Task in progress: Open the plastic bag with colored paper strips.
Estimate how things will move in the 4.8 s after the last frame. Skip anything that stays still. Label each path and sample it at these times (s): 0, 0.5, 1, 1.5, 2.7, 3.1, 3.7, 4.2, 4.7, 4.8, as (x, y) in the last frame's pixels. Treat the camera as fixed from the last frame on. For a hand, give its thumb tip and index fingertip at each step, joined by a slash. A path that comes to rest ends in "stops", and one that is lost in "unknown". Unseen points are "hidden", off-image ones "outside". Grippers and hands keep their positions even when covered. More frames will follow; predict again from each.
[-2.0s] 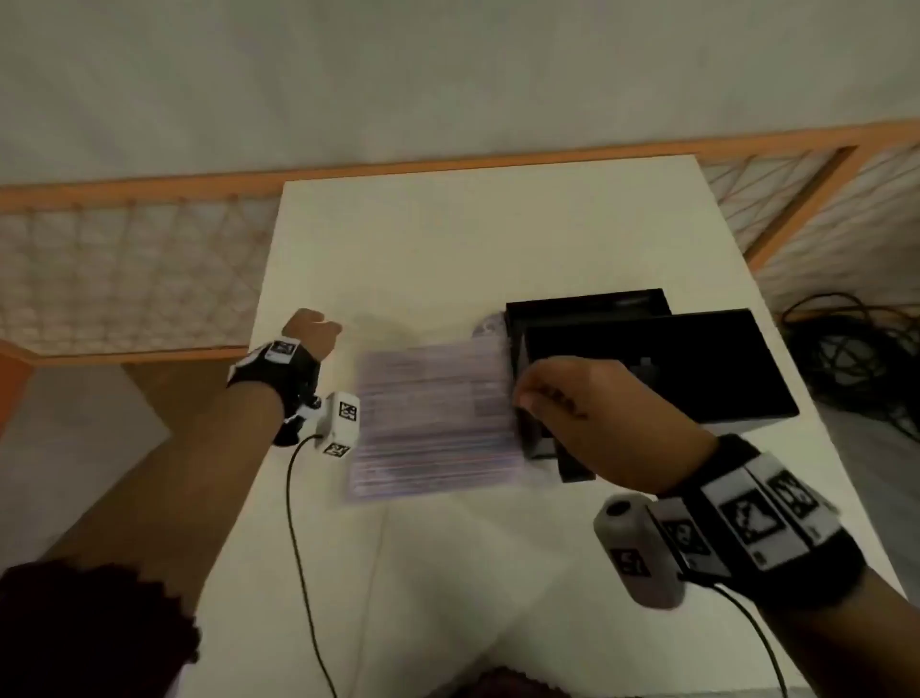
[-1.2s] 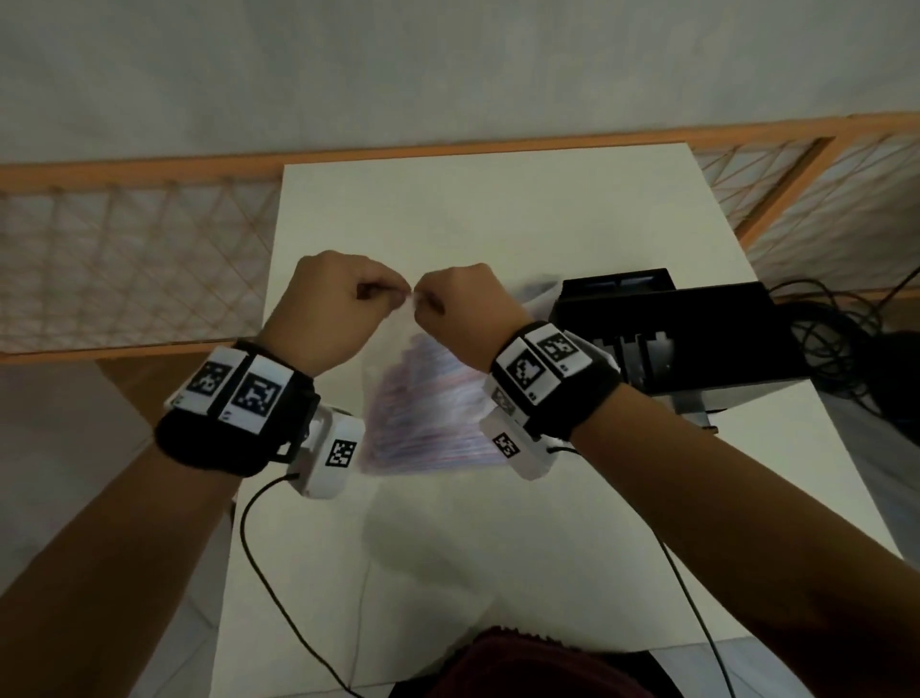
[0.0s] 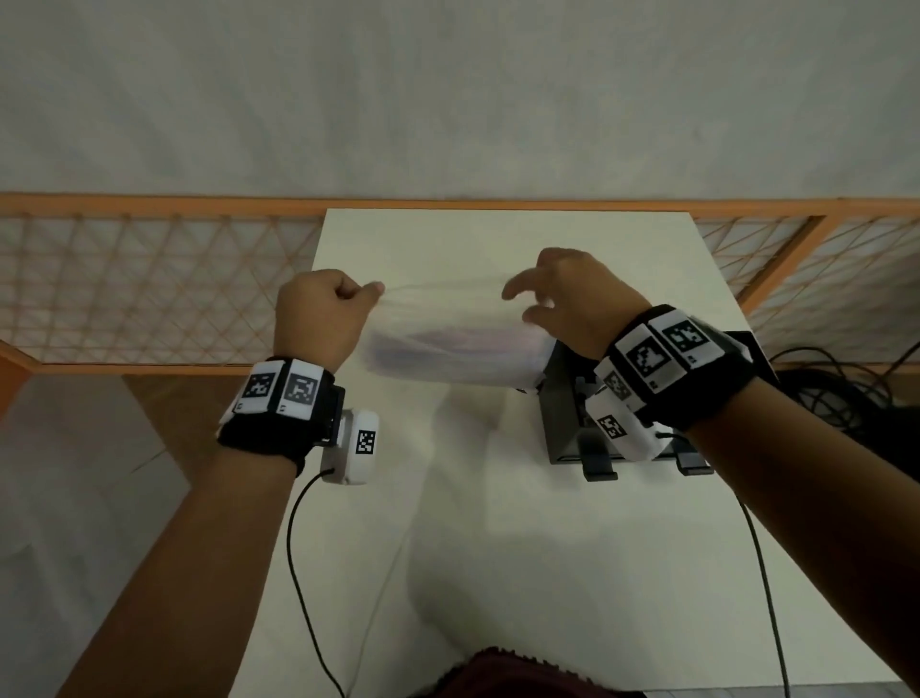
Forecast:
clear plastic bag: (453, 331) (458, 343) (546, 285) (779, 325) (699, 341) (689, 342) (688, 352) (714, 329) (721, 322) (700, 321)
bundle of colored paper strips: (453, 354) (464, 368) (553, 297) (802, 366) (717, 349) (710, 365) (710, 365) (733, 353) (761, 361) (743, 365)
left hand: (376, 277)/(362, 302) (410, 392)/(392, 288) (479, 363)/(476, 211) (720, 399)/(622, 253) (605, 303)/(613, 336) (567, 309)/(580, 315) (577, 280)/(597, 279) (718, 244)/(718, 243) (757, 226)/(748, 238) (768, 223)/(758, 234)
right hand: (523, 308)/(505, 297) (544, 352)/(511, 283) (631, 318)/(635, 194) (876, 277)/(818, 226) (750, 362)/(721, 308) (769, 294)/(757, 293) (759, 321)/(743, 324) (793, 291)/(778, 302) (803, 289)/(790, 298) (775, 319)/(759, 310)

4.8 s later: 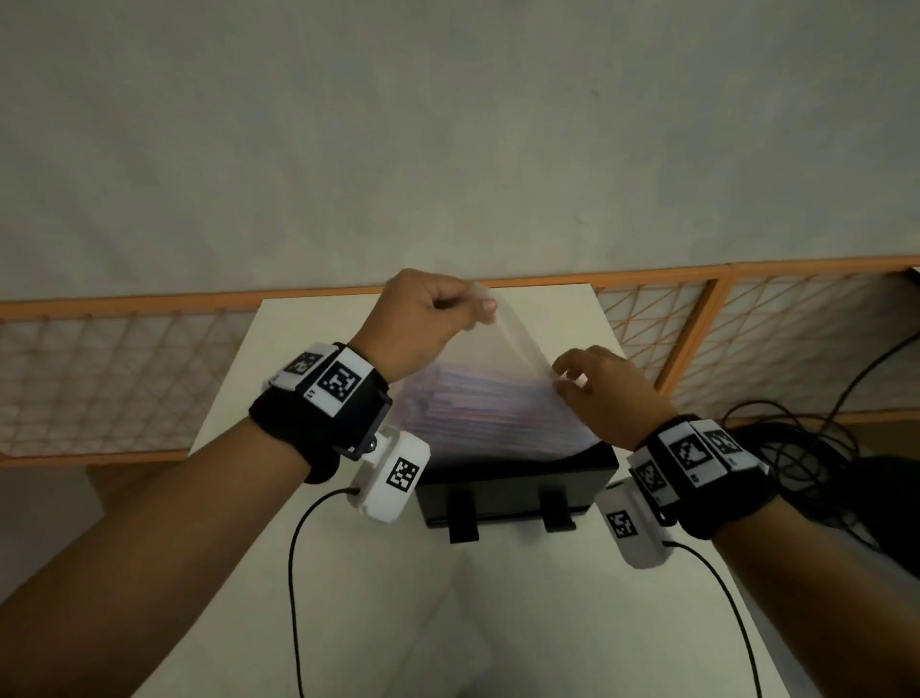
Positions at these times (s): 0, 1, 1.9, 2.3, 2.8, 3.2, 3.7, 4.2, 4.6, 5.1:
clear plastic bag: (489, 381) (502, 398) (487, 435) (476, 431) (487, 414) (514, 401) (527, 406) (526, 374) (534, 349) (481, 304)
bundle of colored paper strips: (496, 417) (511, 434) (490, 443) (478, 451) (513, 445) stops
left hand: (490, 299)/(494, 308) (378, 390)/(393, 387) (438, 400)/(440, 390) (439, 406)/(434, 388) (409, 376)/(427, 374) (447, 404)/(442, 385) (462, 442)/(460, 440) (443, 403)/(447, 395) (465, 394)/(468, 410) (480, 350)/(497, 344)
right hand: (562, 376)/(555, 369) (613, 386)/(605, 390) (492, 469)/(498, 417) (483, 460)/(501, 406) (521, 380)/(532, 389) (554, 349)/(568, 306) (603, 388)/(599, 389) (604, 326)/(604, 319) (594, 283)/(588, 276) (520, 331)/(533, 328)

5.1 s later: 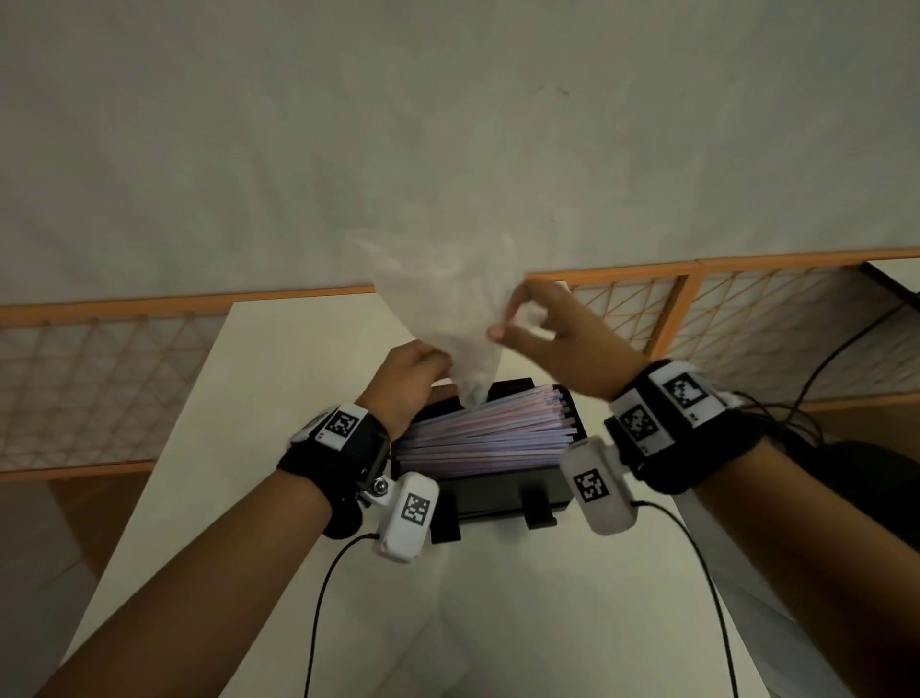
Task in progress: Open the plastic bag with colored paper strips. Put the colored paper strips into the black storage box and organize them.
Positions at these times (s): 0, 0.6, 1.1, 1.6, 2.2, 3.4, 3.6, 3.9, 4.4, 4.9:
clear plastic bag: (448, 302) (471, 354) (323, 461) (296, 471) stops
bundle of colored paper strips: (492, 436) (492, 436) (492, 436) (459, 418) (486, 425) (491, 445) (495, 446) (492, 455) (491, 470) (487, 472)
left hand: (453, 349)/(470, 342) (484, 367)/(495, 325) (370, 482)/(354, 467) (357, 458)/(338, 430) (509, 487)/(485, 391) (510, 492)/(480, 431) (514, 495)/(480, 431) (518, 528)/(486, 444) (512, 517)/(498, 420) (510, 535)/(483, 439)
right hand: (492, 328)/(504, 326) (486, 342)/(491, 316) (503, 417)/(489, 401) (498, 467)/(496, 421) (525, 393)/(525, 408) (537, 392)/(534, 424) (547, 393)/(540, 430) (534, 400)/(513, 435) (522, 447)/(503, 424) (511, 496)/(499, 436)

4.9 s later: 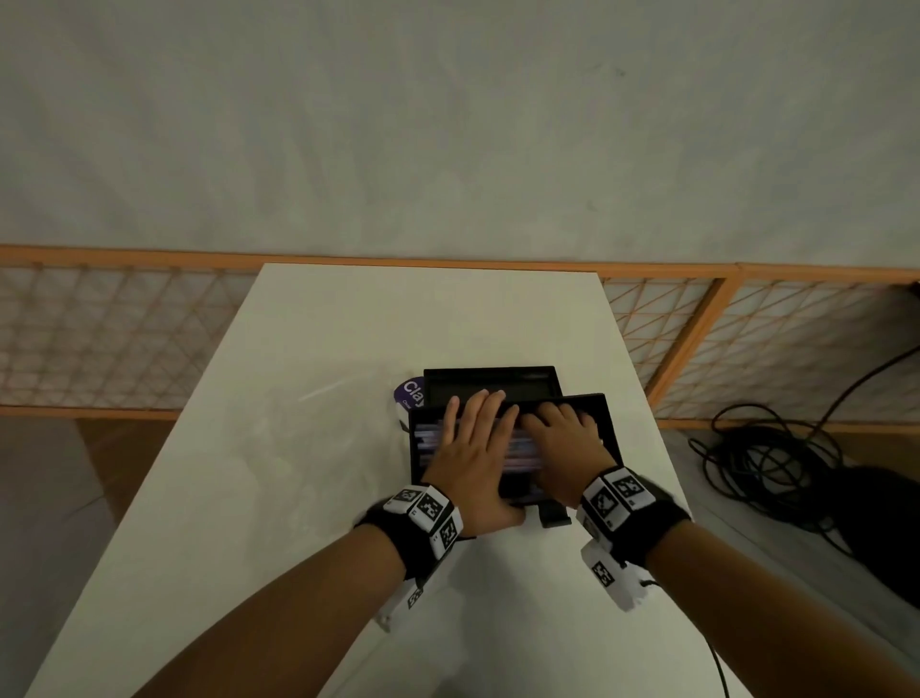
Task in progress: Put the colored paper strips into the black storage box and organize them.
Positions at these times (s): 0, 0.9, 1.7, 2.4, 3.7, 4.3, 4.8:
bundle of colored paper strips: (515, 449) (510, 450) (507, 434) (505, 448) (513, 432) (505, 419) (505, 417)
left hand: (525, 516)/(505, 420) (533, 496)/(506, 400) (529, 516)/(514, 423) (529, 519)/(515, 426) (506, 477)/(499, 390) (490, 470)/(495, 393) (482, 482)/(495, 393)
right hand: (527, 479)/(520, 419) (551, 390)/(523, 414) (528, 374)/(501, 412) (533, 380)/(507, 411) (540, 378)/(546, 339) (493, 452)/(504, 479) unknown

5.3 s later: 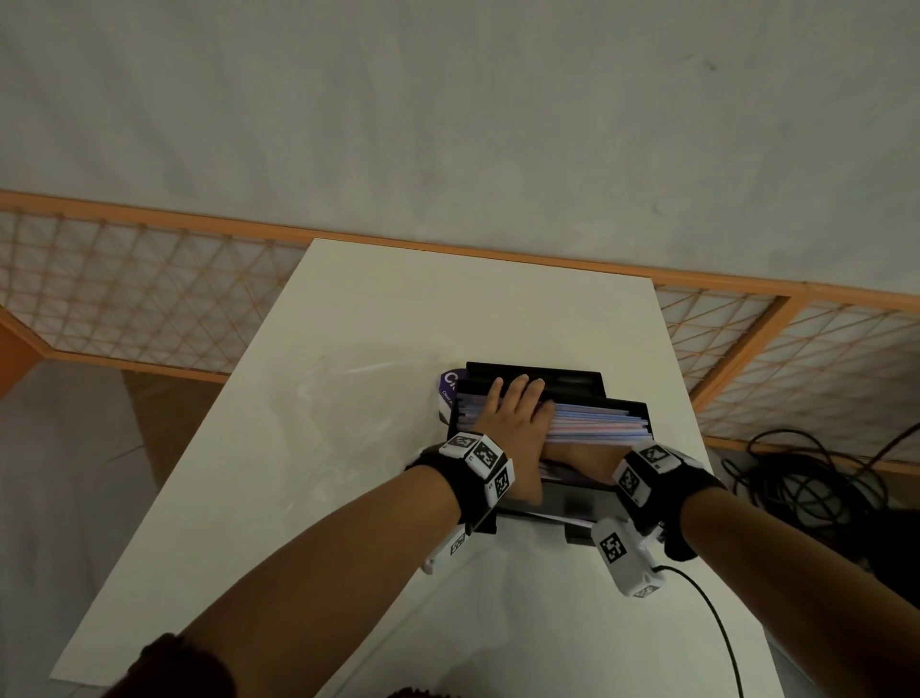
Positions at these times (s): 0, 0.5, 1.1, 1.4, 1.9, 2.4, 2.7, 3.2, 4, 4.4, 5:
bundle of colored paper strips: (558, 422) (558, 440) (557, 441) (559, 443) (558, 442) (553, 439) (555, 441) (554, 430) (555, 427) (558, 432) (555, 454)
single pink paper strip: (543, 517) (543, 517) (543, 517) (554, 516) (693, 431) hidden hidden hidden hidden hidden hidden
left hand: (527, 489)/(547, 399) (535, 491)/(549, 402) (536, 501)/(561, 411) (533, 498)/(559, 411) (539, 494)/(554, 386) (555, 494)/(551, 386) (554, 494)/(552, 383) (559, 500)/(538, 421) (567, 502)/(547, 417) (557, 496)/(562, 405) (555, 504)/(553, 398)
right hand: (539, 444)/(529, 429) (616, 429)/(603, 448) (603, 526)/(595, 524) (625, 519)/(620, 517) (814, 430)/(824, 429) (581, 445)/(572, 438) (611, 413)/(596, 415) (577, 387)/(545, 410) (577, 384)/(543, 409) (577, 397)/(537, 422) (572, 473)/(569, 437)

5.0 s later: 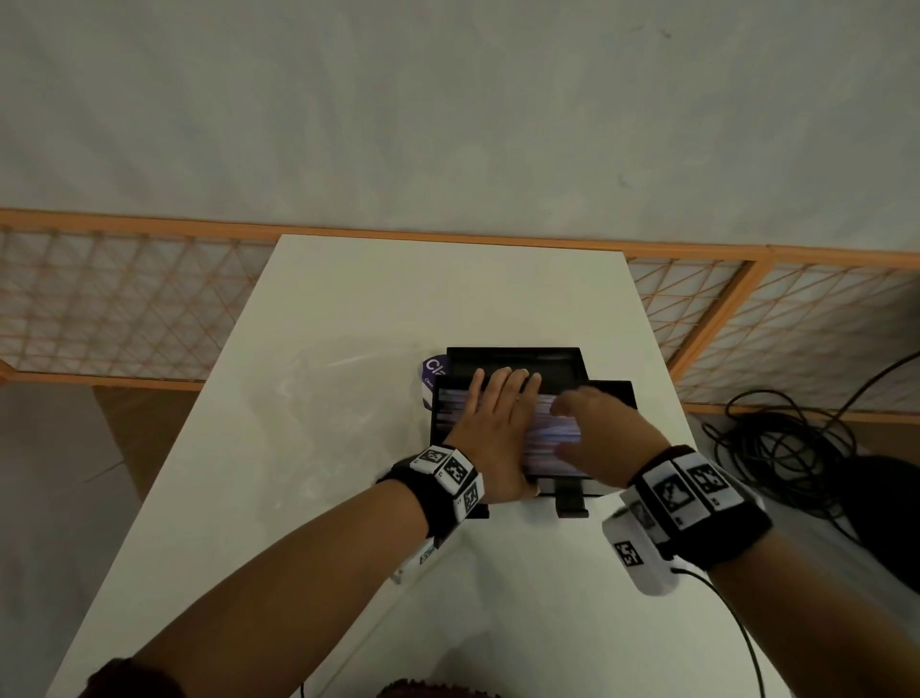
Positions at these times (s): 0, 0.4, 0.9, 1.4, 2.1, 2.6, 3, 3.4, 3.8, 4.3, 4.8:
bundle of colored paper strips: (538, 429) (536, 419) (533, 420) (540, 412) (539, 413) (531, 421) (522, 418) (525, 418) (525, 415) (525, 418) (562, 397)
black storage box: (535, 438) (535, 438) (535, 438) (535, 438) (535, 438) (535, 438) (535, 430) (535, 428) (535, 428) (530, 433) (562, 394)
left hand: (541, 477)/(532, 375) (535, 473)/(531, 370) (542, 469)/(525, 370) (536, 493)/(529, 394) (536, 492)/(526, 390) (544, 433)/(511, 344) (452, 377)/(443, 366) (444, 380)/(442, 358) (445, 372)/(444, 357) (443, 372)/(445, 370) (425, 339)/(483, 358)
right hand: (555, 445)/(550, 411) (544, 450)/(533, 404) (554, 466)/(542, 418) (532, 457)/(531, 453) (515, 453)/(520, 438) (565, 396)/(562, 388) (511, 458)/(517, 450) (494, 472)/(523, 476) (504, 461)/(506, 413) (608, 376)/(637, 363) (671, 336)/(638, 356)

